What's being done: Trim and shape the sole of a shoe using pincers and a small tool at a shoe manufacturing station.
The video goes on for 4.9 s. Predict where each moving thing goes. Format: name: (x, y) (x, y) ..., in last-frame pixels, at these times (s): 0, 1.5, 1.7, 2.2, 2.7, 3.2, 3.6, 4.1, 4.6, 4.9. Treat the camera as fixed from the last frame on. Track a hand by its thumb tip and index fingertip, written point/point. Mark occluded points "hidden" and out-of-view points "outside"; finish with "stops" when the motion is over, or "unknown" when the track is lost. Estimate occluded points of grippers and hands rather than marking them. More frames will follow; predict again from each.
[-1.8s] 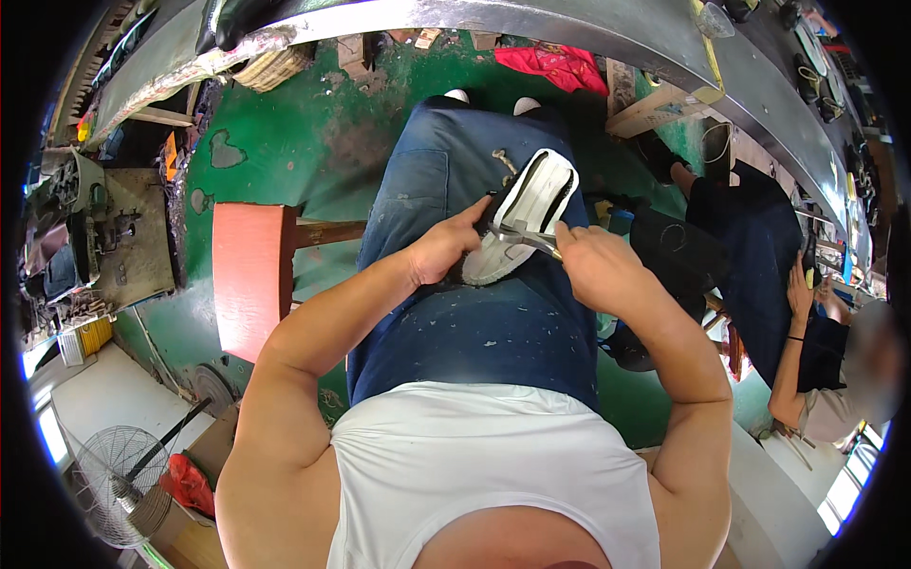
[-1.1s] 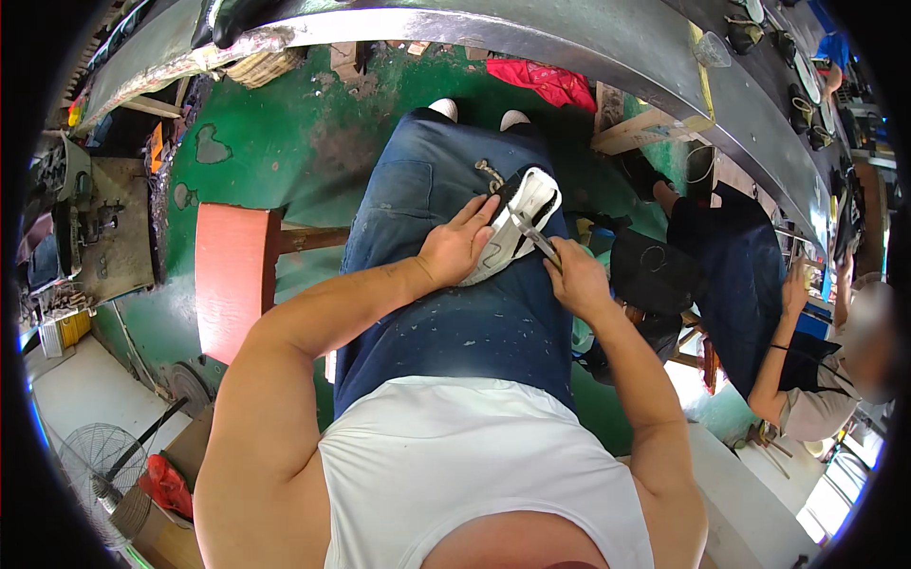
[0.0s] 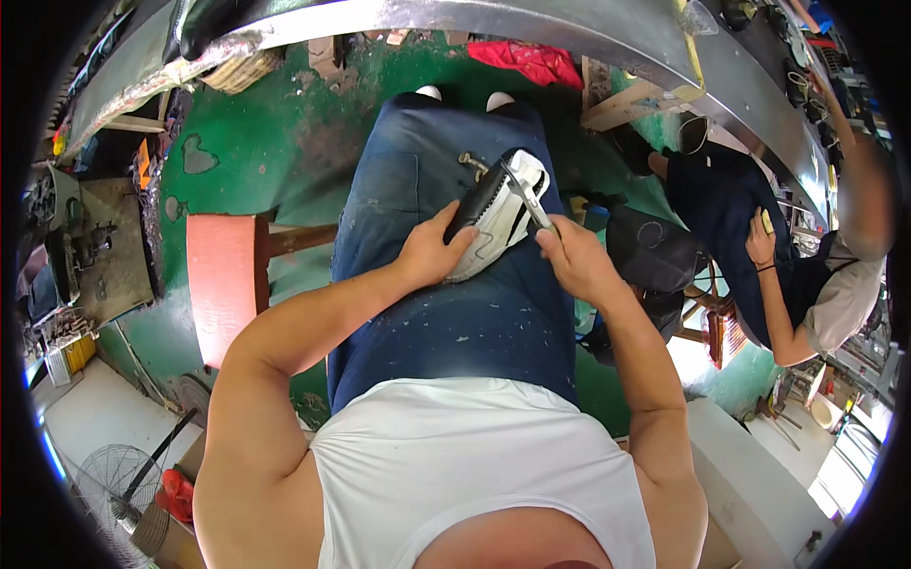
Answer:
metal lasting pincers: (531, 203) (523, 208) (529, 216) (504, 208) (519, 218) (534, 156) (533, 174) (514, 251) (523, 282) (527, 276)
left hand: (474, 235)/(456, 196) (473, 215)/(469, 217) (481, 217)/(476, 219) (459, 180)/(489, 190) (487, 174)/(487, 165) (498, 178)/(487, 170) (499, 183)/(491, 175) (500, 187)/(488, 179) (497, 218)/(472, 171) (490, 251)/(460, 192)
right hand: (537, 237)/(545, 231) (539, 249)/(537, 230) (555, 247)/(554, 219) (522, 239)/(534, 235) (534, 247)/(519, 253) (545, 191)/(551, 207) (543, 206)/(557, 219) (535, 272)/(542, 255) (541, 302)/(552, 290) (553, 298)/(563, 304)

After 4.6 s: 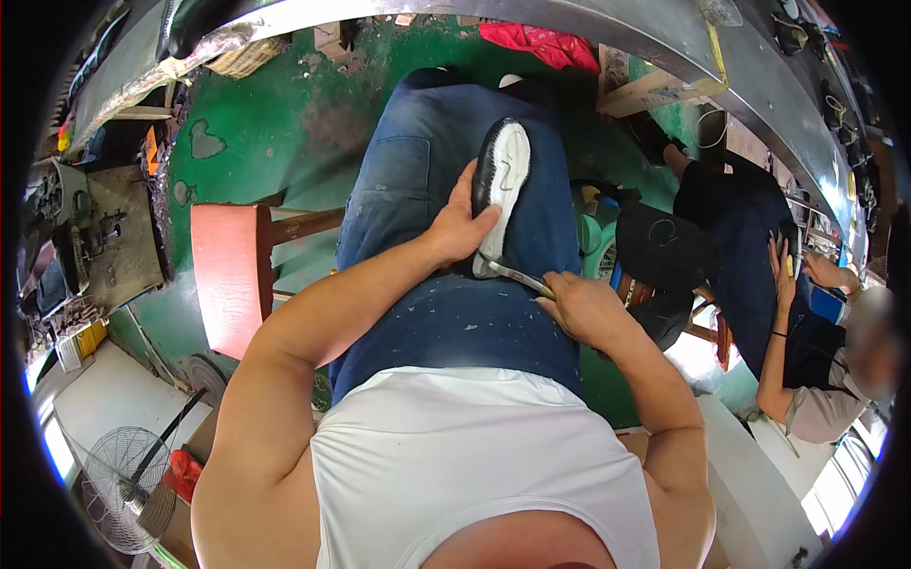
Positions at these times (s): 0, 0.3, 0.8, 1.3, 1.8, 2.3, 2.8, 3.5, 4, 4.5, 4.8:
metal lasting pincers: (522, 279) (527, 273) (528, 187) (562, 197) (566, 196) (569, 193) (566, 194) (556, 199) (498, 204) (485, 182) (491, 185)
black shoe with white sole: (498, 196) (494, 202) (495, 197) (476, 132) outside stops
black shoe with white sole: outside outside outside outside outside outside (329, 31) (474, 189) (456, 203) stops
left hand: (498, 211)/(473, 161) (491, 244)/(461, 181) (492, 244)/(464, 168) (509, 78)/(499, 82) outside outside (299, 91)/(326, 41) (507, 145)/(502, 115) (446, 164)/(450, 121) (440, 150)/(446, 118) (445, 148)/(447, 120)
right hand: (540, 300)/(552, 288) (552, 297)/(563, 302) (536, 201)/(546, 215) (571, 209)/(548, 219) (578, 203)/(551, 220) (582, 202)/(552, 217) (577, 204)/(550, 216) (549, 229)/(547, 225) (502, 248)/(490, 240) (487, 210)/(489, 201) (509, 230)/(517, 222)

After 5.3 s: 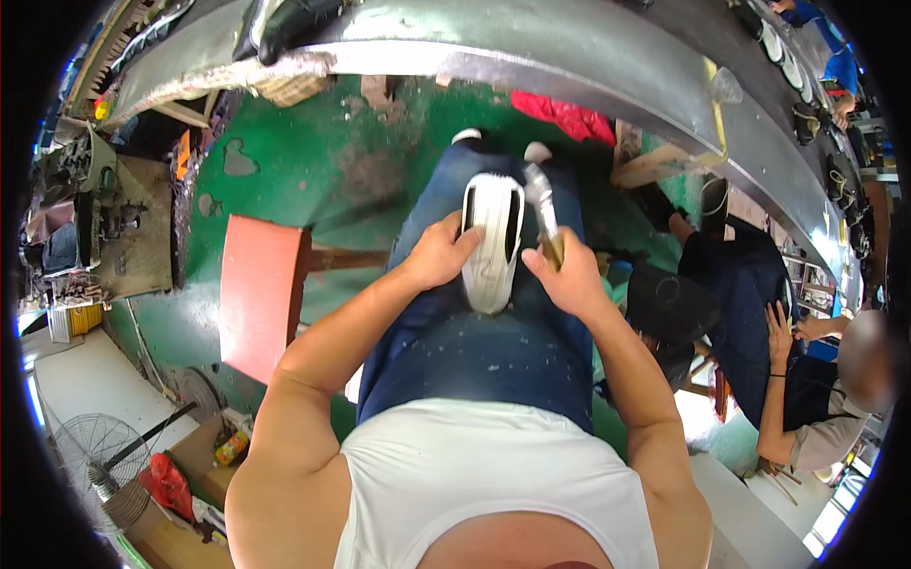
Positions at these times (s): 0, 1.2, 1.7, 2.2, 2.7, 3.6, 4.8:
metal lasting pincers: (545, 213) (524, 274) (562, 248) (560, 230) (600, 259) (554, 256) (555, 251)
black shoe with white sole: (491, 242) (521, 246) (525, 247) (525, 243) (538, 203) (525, 252) (526, 241)
left hand: (476, 235)/(475, 203) (486, 222)/(499, 228) (512, 246)/(517, 211) (512, 279)/(496, 232) (539, 205)/(527, 157) (506, 234)/(512, 233) (518, 243)/(510, 199)
right hand: (523, 252)/(545, 248) (542, 304)/(547, 290) (573, 275)/(580, 272) (564, 255)/(570, 263) (587, 282)/(584, 272) (573, 286)/(585, 281) (552, 270)/(547, 276)

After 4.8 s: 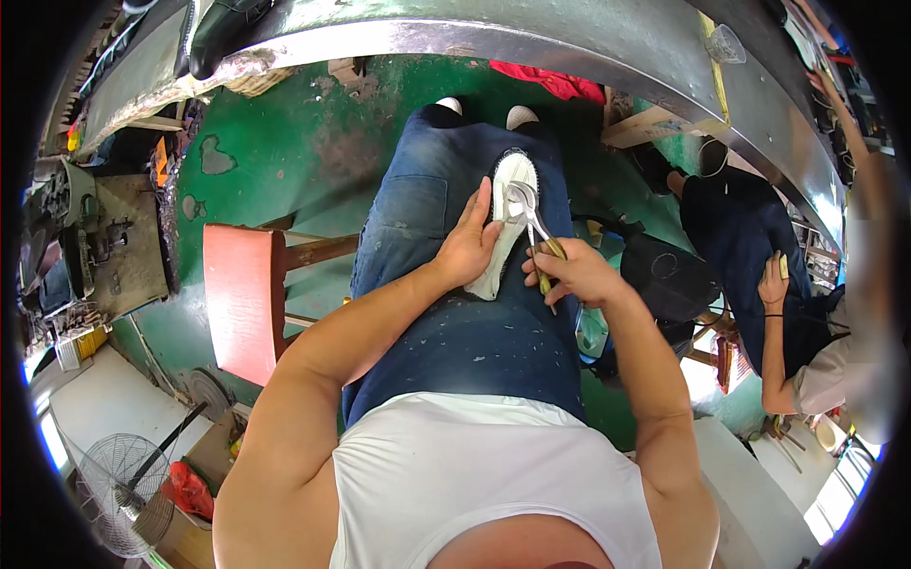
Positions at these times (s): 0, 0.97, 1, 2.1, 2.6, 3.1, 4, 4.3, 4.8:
metal lasting pincers: (537, 232) (540, 199) (541, 198) (565, 245) (566, 235) (562, 231) (569, 238) (572, 235) (513, 241)
black shoe with white sole: (505, 223) (510, 232) (512, 230) (472, 188) outside outside outside hidden hidden
black shoe with white sole: (222, 33) (222, 33) (222, 33) (222, 33) (222, 33) outside (498, 238) (496, 231) (471, 240)
left hand: (498, 224)/(486, 177) (512, 235)/(519, 194) (512, 237)/(516, 195) (477, 127)/(494, 140) outside outside (490, 264)/(465, 206) (539, 197)/(520, 170) (471, 189)/(478, 153)
right hand: (534, 254)/(530, 259) (545, 205)/(553, 228) (544, 206)/(553, 231) (570, 254)/(555, 266) (576, 243)/(557, 261) (576, 240)/(554, 259) (577, 245)/(554, 257) (572, 252)/(557, 256) (512, 285)/(502, 270)

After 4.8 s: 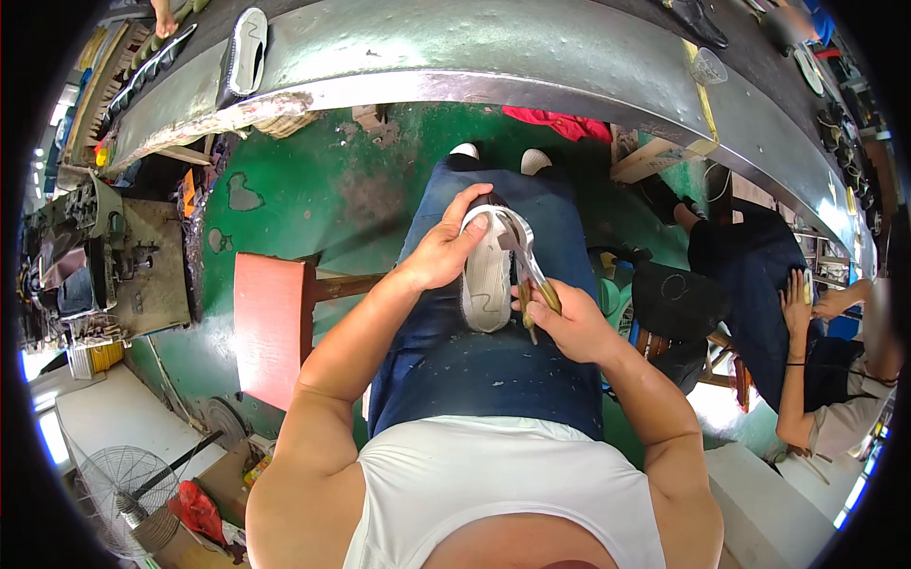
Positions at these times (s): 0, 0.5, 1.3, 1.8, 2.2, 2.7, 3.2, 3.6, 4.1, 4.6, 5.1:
metal lasting pincers: (528, 267) (514, 254) (548, 352) (566, 203) (565, 221) (538, 284) (548, 278) (571, 252) (558, 247) (594, 255) (566, 267)
black shoe with white sole: (490, 267) (483, 269) (498, 291) (510, 271) (518, 273) (526, 270) (521, 262) (519, 266) (521, 262) (526, 225) (515, 260)
left hand: (488, 221)/(493, 190) (480, 226)/(486, 197) (502, 334)/(488, 249) (531, 221)/(525, 218) (499, 275)/(521, 250) (508, 284)/(512, 248) (493, 243)/(496, 235) (515, 264)/(524, 229) (503, 303)/(487, 259) (536, 178)/(526, 157) (499, 207)/(519, 224)
right hand: (529, 306)/(520, 296) (527, 290)/(529, 278) (572, 360)/(553, 336) (531, 239)/(559, 227) (557, 261)/(569, 240) (565, 303)/(574, 292) (561, 305)/(569, 290) (577, 279)/(588, 282) (560, 273)/(570, 270) (582, 282)/(582, 277) (572, 295)/(574, 300)

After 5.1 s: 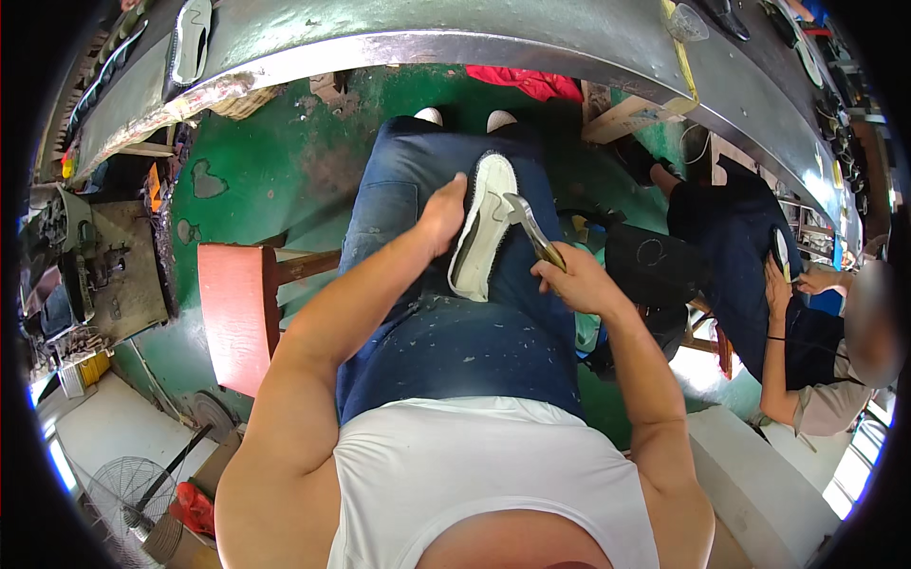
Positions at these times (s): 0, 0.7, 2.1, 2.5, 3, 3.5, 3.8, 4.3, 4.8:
metal lasting pincers: (535, 233) (516, 224) (520, 200) (509, 260) (521, 263) (521, 294) (549, 253) (560, 236) outside
black shoe with white sole: (483, 226) (489, 238) (486, 234) (485, 233) (492, 226) (494, 238) (494, 229) (487, 239) outside
left hand: (462, 172)/(485, 189) (468, 205)/(480, 201) (502, 208)/(482, 197) (503, 208)/(487, 201) (500, 223)/(477, 188) (489, 258)/(459, 206) (485, 263)/(453, 204) (501, 224)/(470, 200) outside
right hand: (541, 263)/(545, 269) (545, 247)/(557, 241) (530, 221)/(545, 233) (530, 282)/(543, 266) (535, 289)/(547, 295) (534, 310)/(548, 318) (560, 275)/(561, 294) (563, 273)/(561, 269) outside

